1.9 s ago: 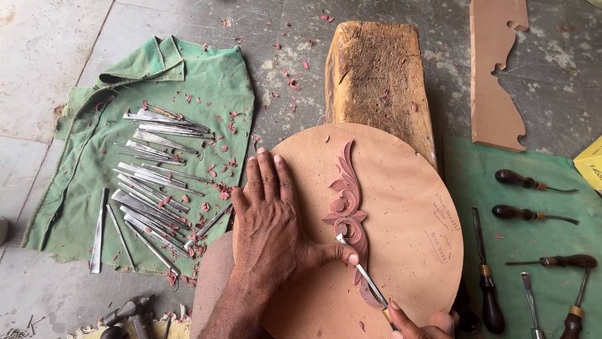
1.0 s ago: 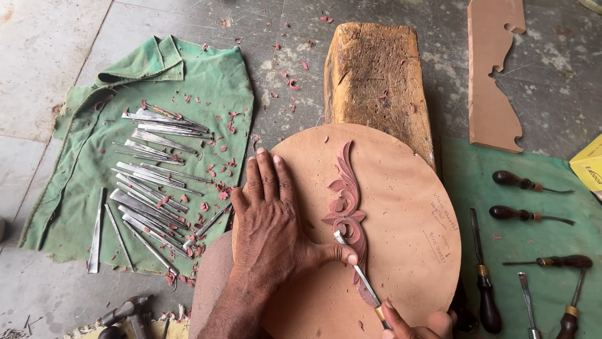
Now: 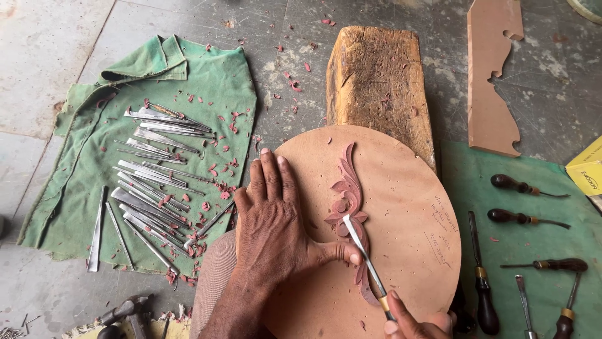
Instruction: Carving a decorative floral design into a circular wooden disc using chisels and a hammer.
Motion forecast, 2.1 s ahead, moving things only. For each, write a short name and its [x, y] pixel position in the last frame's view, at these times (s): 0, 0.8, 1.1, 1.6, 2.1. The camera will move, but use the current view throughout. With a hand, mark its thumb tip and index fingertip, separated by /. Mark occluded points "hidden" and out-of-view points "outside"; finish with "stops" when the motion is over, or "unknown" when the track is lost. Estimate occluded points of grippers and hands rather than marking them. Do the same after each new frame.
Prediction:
chisel with dark handle and brass ferrule: [373, 271] [366, 278] [367, 257] [368, 267] [369, 277]
left hand: [359, 267]/[275, 157] [358, 256]/[277, 157] [359, 254]/[274, 159] [359, 263]/[273, 159] [359, 258]/[275, 163]
right hand: [393, 321]/[393, 303] [388, 322]/[389, 301] [385, 316]/[390, 289] unknown

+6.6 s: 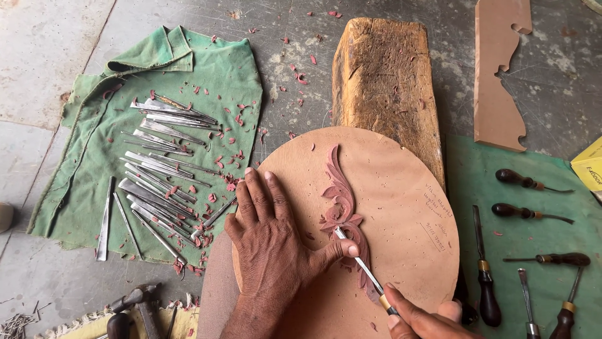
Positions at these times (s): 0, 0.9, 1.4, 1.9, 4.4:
round wooden disc with floral carving: [345, 237] [343, 241] [340, 234] [332, 206] [334, 242]
chisel with dark handle and brass ferrule: [372, 278] hidden hidden hidden [354, 297]
left hand: [357, 250]/[263, 173] [326, 236]/[262, 173] [308, 135]/[297, 138] [314, 277]/[304, 279] [369, 271]/[311, 183]

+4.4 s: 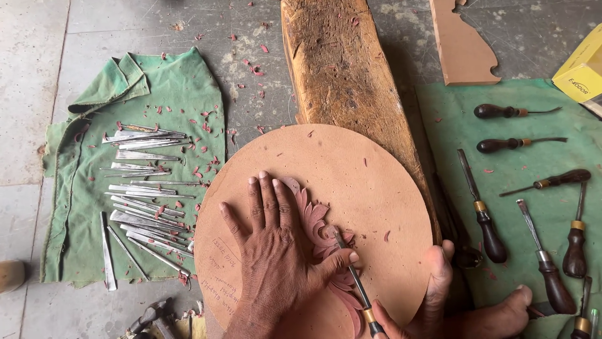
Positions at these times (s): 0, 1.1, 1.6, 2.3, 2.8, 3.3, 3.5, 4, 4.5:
chisel with dark handle and brass ferrule: [359, 285] hidden [359, 276] [361, 273] [365, 285] [366, 282] [364, 275] [365, 285] [367, 278]
left hand: [356, 259]/[276, 182] [357, 256]/[277, 179] [353, 250]/[277, 179] [351, 246]/[275, 180] [357, 258]/[278, 180] [355, 255]/[275, 182] [351, 248]/[272, 181] [356, 259]/[275, 181] [353, 254]/[274, 180]

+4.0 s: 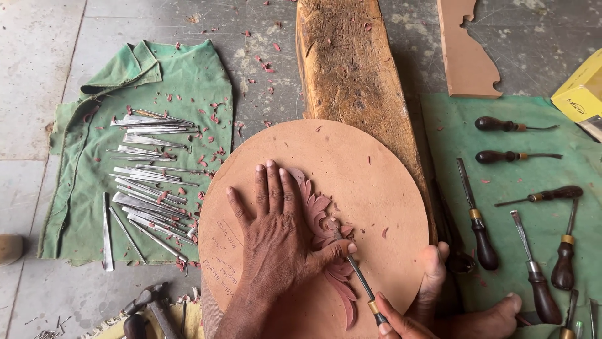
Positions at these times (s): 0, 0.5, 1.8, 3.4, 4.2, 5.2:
chisel with dark handle and brass ferrule: [362, 279] [363, 275] [360, 266] [361, 273] stops
left hand: [357, 250]/[282, 171] [354, 246]/[282, 170] [351, 238]/[280, 168] [353, 250]/[279, 171] [349, 241]/[277, 169] [350, 241]/[281, 172]
right hand: [433, 273]/[495, 297] [448, 276]/[486, 283] [433, 333]/[468, 297] [439, 270]/[502, 299] [403, 265]/[486, 279] [441, 283]/[459, 266]

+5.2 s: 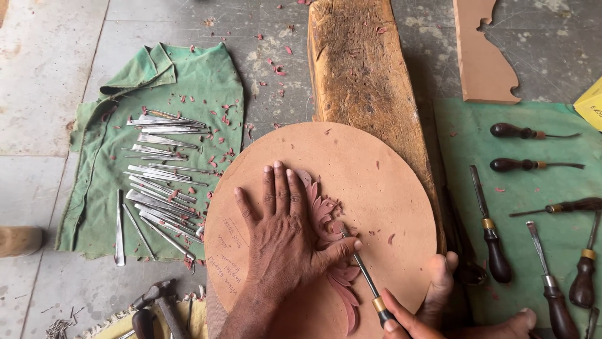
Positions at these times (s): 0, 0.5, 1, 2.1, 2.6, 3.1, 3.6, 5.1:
right hand: [447, 290]/[467, 273] [436, 287]/[463, 271] [485, 299]/[462, 272] [397, 294]/[455, 269] [456, 289]/[465, 271] [435, 272]/[510, 295] [437, 283]/[500, 293] [410, 299]/[469, 274]

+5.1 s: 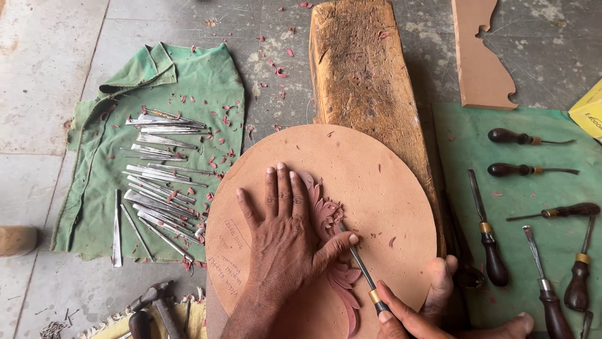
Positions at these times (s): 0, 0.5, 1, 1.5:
chisel with dark handle and brass ferrule: [363, 269] [372, 278] stops
right hand: [414, 302]/[473, 279] [419, 304]/[459, 278] [430, 303]/[456, 280] [422, 317]/[422, 288]

